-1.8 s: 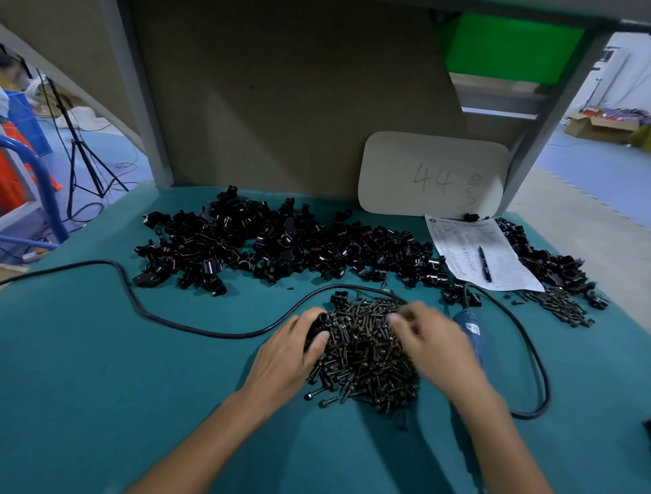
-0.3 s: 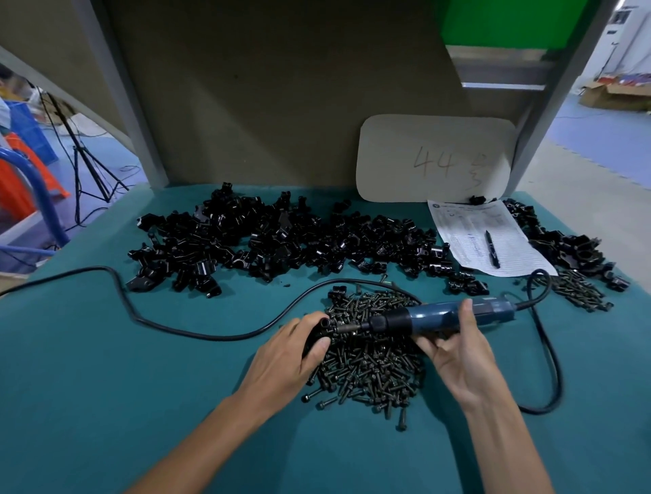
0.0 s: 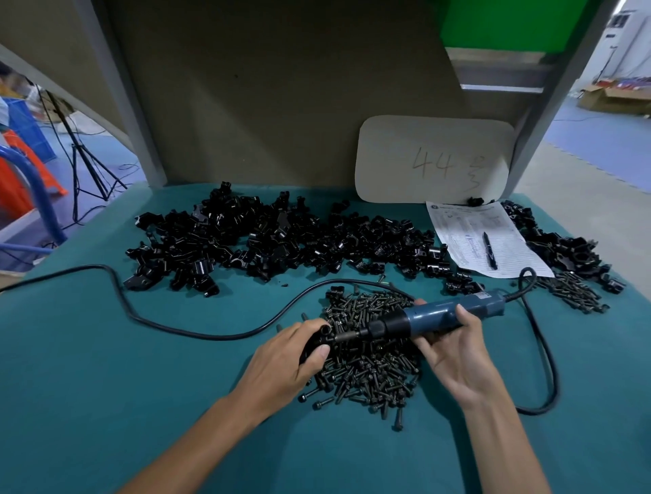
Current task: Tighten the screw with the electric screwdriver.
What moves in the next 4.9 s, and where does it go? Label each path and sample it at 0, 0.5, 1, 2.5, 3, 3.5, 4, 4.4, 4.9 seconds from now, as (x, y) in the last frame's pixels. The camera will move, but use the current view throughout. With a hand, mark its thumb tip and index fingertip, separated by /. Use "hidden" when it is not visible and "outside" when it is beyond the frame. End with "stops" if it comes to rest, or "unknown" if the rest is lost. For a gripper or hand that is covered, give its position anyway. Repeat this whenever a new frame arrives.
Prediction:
blue electric screwdriver: (429, 319) (426, 318) (427, 320) (424, 318) (436, 318) (433, 316) (536, 359) (501, 330) (504, 329)
black plastic clamp assembly: (317, 341) (315, 336) (316, 340) (314, 337) (317, 349) (328, 325) (339, 323) (303, 307) (289, 301)
left hand: (324, 342)/(328, 326) (322, 339)/(323, 319) (325, 342)/(326, 326) (324, 341)/(321, 323) (303, 318)/(310, 327) (338, 339)/(334, 295) (348, 329)/(346, 307) (299, 288)/(298, 289) (303, 307)/(288, 285)
right hand: (453, 302)/(431, 298) (452, 302)/(429, 305) (451, 304)/(428, 303) (449, 306)/(429, 300) (466, 305)/(454, 297) (461, 299)/(452, 295) (506, 361)/(538, 339) (483, 352)/(462, 337) (468, 351)/(471, 353)

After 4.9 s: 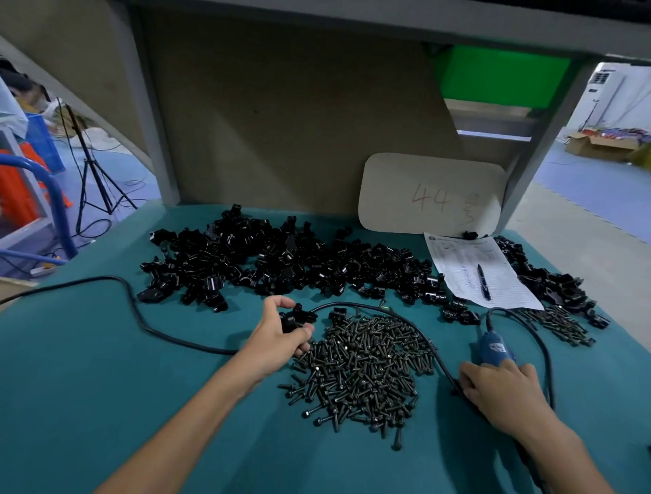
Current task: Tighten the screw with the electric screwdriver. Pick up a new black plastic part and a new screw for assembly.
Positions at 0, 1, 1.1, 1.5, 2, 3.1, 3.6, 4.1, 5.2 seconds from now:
blue electric screwdriver: (496, 354) (510, 400) stops
black plastic clamp assembly: (297, 319) (312, 326) (318, 326) (331, 332) (317, 338) (307, 363) (312, 364) (313, 362) (318, 366)
dark metal screw: hidden hidden (422, 354) (357, 330) (348, 344) (331, 354) stops
left hand: (309, 326)/(297, 304) (333, 336)/(329, 325) (331, 329)/(332, 320) (339, 331)/(344, 327) (332, 339)/(321, 329) (321, 363)/(317, 334) (326, 368)/(322, 338) (325, 365)/(319, 341) (331, 364)/(327, 351)
right hand: (463, 376)/(466, 378) (454, 351)/(444, 365) (434, 351)/(415, 351) (363, 332)/(359, 328) (359, 340)/(347, 341) (337, 356)/(338, 346) (334, 358)/(327, 346) (334, 348)/(331, 354) (335, 356)/(333, 353)

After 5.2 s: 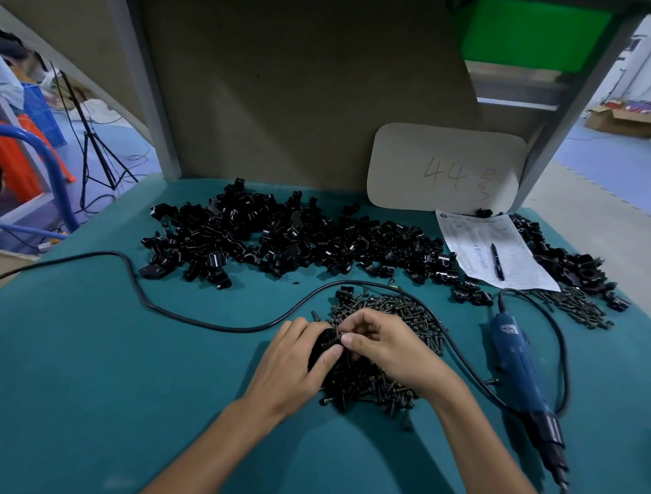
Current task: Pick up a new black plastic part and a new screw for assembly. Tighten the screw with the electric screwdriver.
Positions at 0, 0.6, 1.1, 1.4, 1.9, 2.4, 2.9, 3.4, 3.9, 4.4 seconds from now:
blue electric screwdriver: (527, 385) (527, 385) (527, 385) (527, 385) (527, 385) (527, 385) (527, 385) (527, 385) (529, 373) (443, 314)
left hand: (339, 344)/(334, 331) (340, 345)/(334, 330) (341, 346)/(335, 329) (340, 342)/(331, 326) (336, 339)/(327, 323) (337, 341)/(328, 325) (335, 339)/(327, 325) (333, 334)/(321, 320) (332, 337)/(321, 328) (333, 340)/(322, 332)
right hand: (342, 336)/(340, 333) (343, 336)/(341, 336) (344, 327)/(352, 351) (344, 330)/(350, 346) (345, 320)/(343, 332) (341, 328)/(340, 334) (341, 329)/(341, 333) (374, 312)/(379, 325) (503, 356)/(514, 369) (469, 294)/(447, 298)

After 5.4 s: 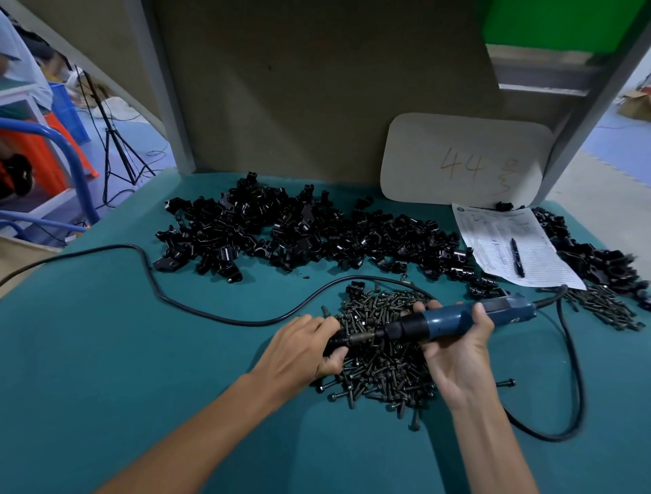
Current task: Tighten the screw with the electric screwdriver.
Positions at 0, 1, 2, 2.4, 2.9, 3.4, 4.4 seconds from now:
blue electric screwdriver: (448, 321) (445, 323) (443, 324) (445, 321) (468, 317) (438, 320) (443, 321)
black plastic clamp assembly: (336, 341) (333, 343) (334, 339) (331, 339) (302, 305) (325, 318) (334, 322)
left hand: (341, 347)/(327, 342) (339, 346)/(325, 341) (351, 339)/(331, 332) (356, 350)/(333, 340) (340, 316)/(311, 316) (331, 294)/(327, 304) (333, 306)/(332, 300)
right hand: (474, 298)/(452, 303) (469, 301)/(442, 305) (469, 301)/(442, 303) (479, 304)/(440, 300) (502, 304)/(468, 302) (479, 302)/(429, 296) (486, 304)/(438, 296)

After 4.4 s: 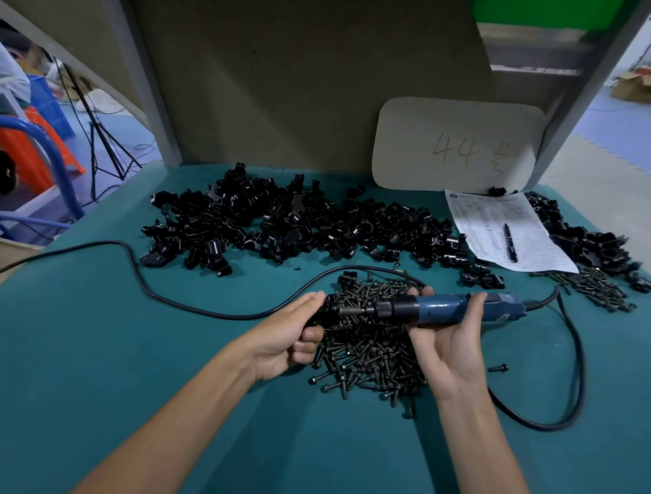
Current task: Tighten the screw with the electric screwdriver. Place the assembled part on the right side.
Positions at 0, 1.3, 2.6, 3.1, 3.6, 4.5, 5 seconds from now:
blue electric screwdriver: (435, 309) (505, 330) (484, 366) stops
black plastic clamp assembly: (325, 313) (305, 301) outside outside outside hidden hidden
black plastic clamp half: hidden hidden hidden hidden hidden (258, 248) (273, 246)
black plastic clamp half: hidden hidden hidden hidden hidden (392, 242) (397, 228)
left hand: (324, 297)/(323, 291) (305, 291)/(314, 299) (430, 287)/(439, 292) (416, 286)/(427, 290) (370, 277)/(381, 278) (257, 265)/(261, 249) (259, 224)/(271, 226)
right hand: (478, 290)/(431, 284) (482, 304)/(505, 303) outside outside outside (390, 252)/(388, 242) (386, 230)/(397, 209)

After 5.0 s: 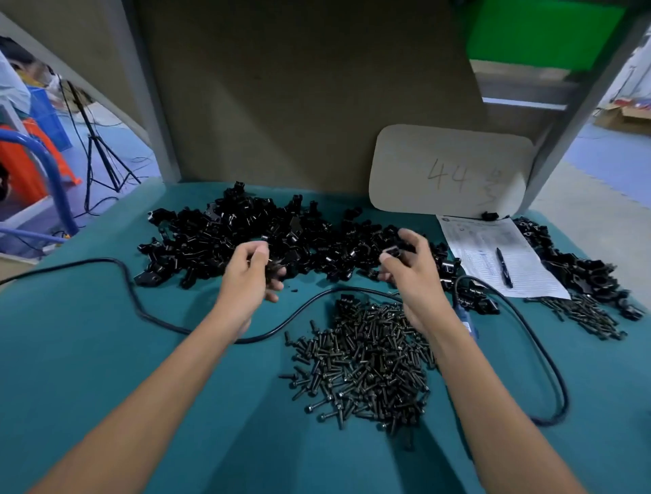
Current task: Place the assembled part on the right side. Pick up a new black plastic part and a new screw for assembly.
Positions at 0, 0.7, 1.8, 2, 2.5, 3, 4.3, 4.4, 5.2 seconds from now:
black plastic clamp half: (272, 269) (302, 308) (298, 316) (306, 322) (319, 335) (333, 341) (348, 336) stops
black plastic clamp half: (395, 254) (359, 333) (372, 361) (360, 359) (365, 347) (355, 339) (360, 329) stops
left hand: (258, 247)/(269, 249) (314, 308)/(315, 299) (311, 318)/(312, 307) (316, 326)/(321, 314) (331, 330)/(337, 316) (357, 353)/(348, 329) (363, 347)/(366, 307) (365, 348)/(367, 309) (364, 349)/(367, 313)
right hand: (384, 255)/(395, 235) (367, 327)/(363, 316) (346, 345)/(346, 340) (356, 346)/(343, 327) (376, 348)/(360, 316) (358, 342)/(355, 320) (362, 336)/(355, 330) stops

